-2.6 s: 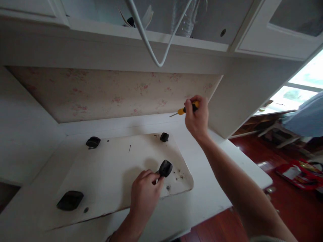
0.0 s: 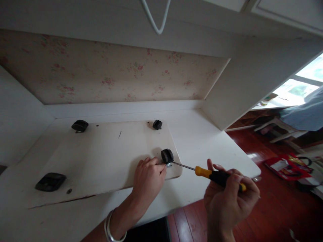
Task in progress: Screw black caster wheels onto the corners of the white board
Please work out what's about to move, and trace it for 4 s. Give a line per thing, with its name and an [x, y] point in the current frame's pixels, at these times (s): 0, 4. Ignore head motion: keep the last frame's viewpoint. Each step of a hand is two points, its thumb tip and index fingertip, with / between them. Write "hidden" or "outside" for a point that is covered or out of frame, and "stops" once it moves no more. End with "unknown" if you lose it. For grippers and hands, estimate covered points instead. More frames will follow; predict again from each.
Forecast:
yellow and black screwdriver: [209, 174] [178, 180]
left hand: [163, 166]/[164, 174] [74, 188]/[77, 183]
right hand: [234, 174]/[243, 178] [209, 173]/[211, 175]

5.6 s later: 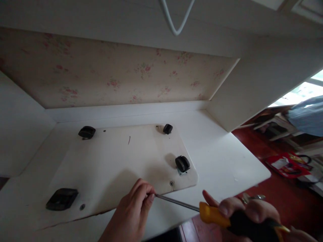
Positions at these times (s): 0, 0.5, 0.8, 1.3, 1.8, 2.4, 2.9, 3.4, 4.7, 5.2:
yellow and black screwdriver: hidden [237, 215] [239, 201] [240, 178] [234, 175] [218, 167] [212, 162] [211, 164] [212, 164] [210, 167]
small metal screw: [154, 194] [168, 186] [175, 180] [187, 171] [185, 171] hidden hidden hidden hidden hidden
left hand: [152, 195]/[155, 200] [160, 192]/[162, 184] [152, 186]/[153, 181] [159, 193]/[160, 190] [182, 193]/[185, 186] [182, 189]/[184, 185] [182, 191]/[184, 185] [184, 193]/[186, 188] stops

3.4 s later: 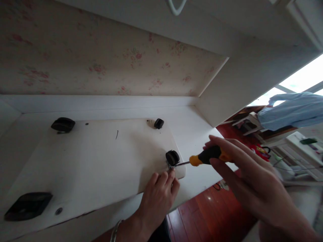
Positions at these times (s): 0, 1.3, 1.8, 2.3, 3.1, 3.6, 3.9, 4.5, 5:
yellow and black screwdriver: [203, 158] [203, 158] [201, 161] [203, 158] [203, 157] [202, 164] [203, 165] [200, 167] [198, 167]
right hand: [213, 162]/[208, 138] [206, 160]/[205, 146] [207, 163]/[201, 148] [208, 164]/[203, 143] [205, 161]/[208, 145] [206, 167]/[206, 152] [207, 169]/[206, 154] [203, 173]/[203, 156] [201, 174]/[202, 153]

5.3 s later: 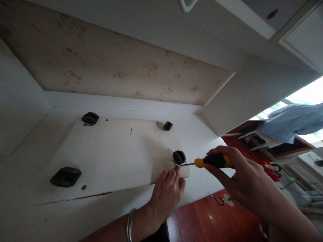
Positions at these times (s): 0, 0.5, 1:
right hand: [209, 168]/[211, 156] [211, 168]/[211, 151] [209, 166]/[209, 149]

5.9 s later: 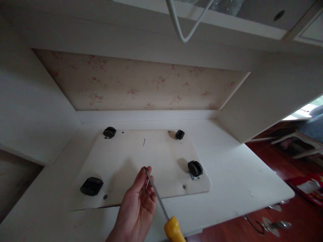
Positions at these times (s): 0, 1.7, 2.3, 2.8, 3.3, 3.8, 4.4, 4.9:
small metal screw: [145, 168] hidden [190, 177] stops
left hand: [145, 173]/[145, 168] [151, 178]/[151, 181] stops

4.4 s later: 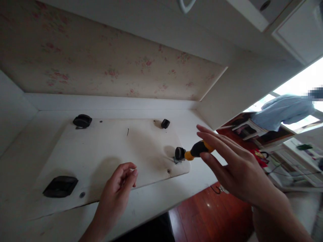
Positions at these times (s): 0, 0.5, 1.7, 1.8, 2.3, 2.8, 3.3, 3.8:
yellow and black screwdriver: [194, 152] [195, 153] [194, 154] [193, 153] [196, 156] [197, 155] [198, 159] [197, 154]
small metal screw: [176, 163] [176, 163] [174, 163] [174, 163] [174, 164] [175, 167] [177, 176] [179, 178]
right hand: [204, 155]/[198, 136] [207, 155]/[199, 134] [202, 156]/[201, 137] [202, 156]/[199, 137] [205, 158]/[199, 138] [201, 155]/[203, 138] [197, 156]/[191, 137] [195, 156]/[192, 136]

